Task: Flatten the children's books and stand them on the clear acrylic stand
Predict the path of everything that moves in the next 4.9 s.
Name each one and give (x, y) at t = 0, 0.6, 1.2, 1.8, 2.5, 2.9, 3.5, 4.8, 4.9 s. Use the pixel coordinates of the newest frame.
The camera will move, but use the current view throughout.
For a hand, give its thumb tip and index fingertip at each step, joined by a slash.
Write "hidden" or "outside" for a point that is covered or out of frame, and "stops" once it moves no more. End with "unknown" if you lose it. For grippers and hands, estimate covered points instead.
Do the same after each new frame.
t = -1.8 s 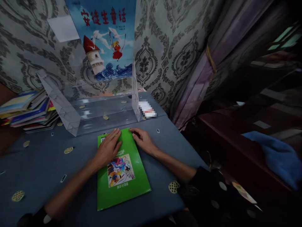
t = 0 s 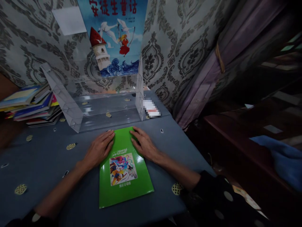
left hand: (113, 142)/(116, 134) (122, 140)/(126, 132) (132, 136)/(136, 129) (131, 136)/(136, 130) (131, 138)/(136, 132) (132, 141)/(137, 135) (134, 149)/(140, 141) (143, 182)/(149, 168) (144, 188)/(150, 172)
right hand: (132, 139)/(128, 132) (132, 139)/(128, 131) (138, 134)/(134, 124) (137, 136)/(131, 128) (137, 137)/(131, 130) (138, 140)/(132, 132) (141, 147)/(135, 138) (151, 178)/(143, 163) (153, 183)/(144, 167)

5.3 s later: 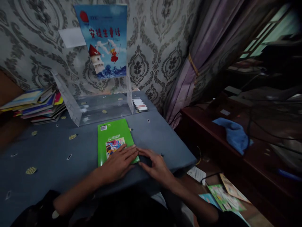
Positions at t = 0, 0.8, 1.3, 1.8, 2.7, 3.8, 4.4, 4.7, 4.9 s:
left hand: (134, 166)/(140, 154) (133, 156)/(137, 145) (128, 129)/(130, 124) (130, 134)/(132, 128) (109, 129)/(111, 123) (98, 126)/(102, 122) (97, 129)/(102, 126) (96, 136)/(102, 131) (96, 142)/(102, 136)
right hand: (139, 162)/(135, 150) (137, 148)/(132, 139) (137, 147)/(133, 141) (139, 146)/(135, 138) (133, 148)/(128, 141) (102, 145)/(97, 140) (97, 141)/(94, 135) (97, 148)/(94, 142) (97, 157)/(94, 148)

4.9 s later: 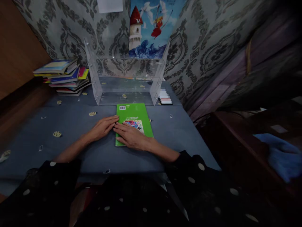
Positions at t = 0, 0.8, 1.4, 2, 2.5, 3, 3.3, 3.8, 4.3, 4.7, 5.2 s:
green Journey to the West children's book: (134, 124) (134, 124) (134, 124) (134, 124) (134, 124) (134, 124) (134, 126) (134, 142) (134, 165) (136, 161) (144, 115)
left hand: (115, 124)/(120, 119) (110, 151)/(119, 142) (125, 153)/(134, 147) (143, 156)/(150, 147) (148, 138)/(151, 133) (143, 109)/(146, 106) (142, 110)/(145, 107) (143, 125)/(148, 119) (149, 146)/(155, 137) (133, 144)/(142, 142) (111, 123)/(119, 110)
right hand: (115, 138)/(112, 130) (122, 167)/(115, 152) (141, 164)/(134, 150) (155, 160)/(148, 148) (158, 156)/(151, 146) (155, 147)/(150, 140) (145, 130)/(143, 123) (146, 155)/(144, 138) (154, 178)/(144, 168) (154, 171)/(148, 158) (163, 118)/(152, 120)

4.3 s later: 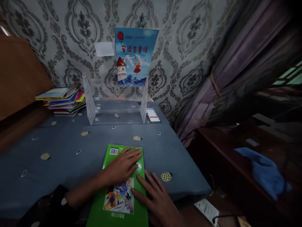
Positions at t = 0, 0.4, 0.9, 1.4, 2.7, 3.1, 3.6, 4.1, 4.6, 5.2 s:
green Journey to the West children's book: (120, 188) (119, 182) (125, 132) (123, 141) (126, 141) (131, 138) stops
left hand: (137, 165)/(143, 155) (119, 163)/(128, 161) (98, 142)/(108, 129) unknown
right hand: (144, 204)/(131, 191) (140, 193)/(133, 178) (144, 136)/(137, 138) (137, 128)/(133, 135) (137, 134)/(134, 132) (137, 134)/(133, 130) (137, 134)/(133, 130) (138, 134)/(134, 130) (137, 184)/(132, 151) (138, 174)/(136, 155)

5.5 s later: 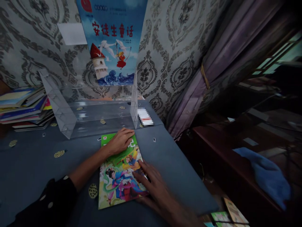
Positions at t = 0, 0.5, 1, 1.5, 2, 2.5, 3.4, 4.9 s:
left hand: (131, 138)/(136, 134) (131, 137)/(136, 133) (130, 136)/(136, 133) (130, 136)/(134, 132) (129, 135)/(134, 132) (131, 145)/(137, 142) (135, 164)/(143, 162) (131, 196)/(148, 188)
right hand: (137, 196)/(133, 174) (138, 194)/(133, 171) (138, 192)/(135, 169) (138, 189)/(133, 168) (138, 187)/(133, 167) (139, 188)/(134, 166) (142, 192)/(139, 170) (151, 202)/(143, 187)

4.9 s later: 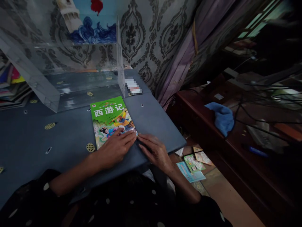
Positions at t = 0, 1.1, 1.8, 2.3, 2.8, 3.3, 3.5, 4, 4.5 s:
left hand: (125, 145)/(138, 138) (110, 160)/(121, 146) (100, 164)/(109, 156) (100, 161)/(108, 158) (100, 155)/(107, 152) (98, 142)/(104, 138) (98, 137)/(103, 134) (96, 123)/(100, 121) (95, 115)/(99, 110)
right hand: (140, 145)/(134, 137) (141, 145)/(134, 138) (105, 168)/(94, 149) (101, 160)/(93, 148) (98, 151)/(92, 144) (96, 136)/(90, 131) (94, 130)/(89, 126) (92, 117)/(88, 114) (100, 113)/(97, 107)

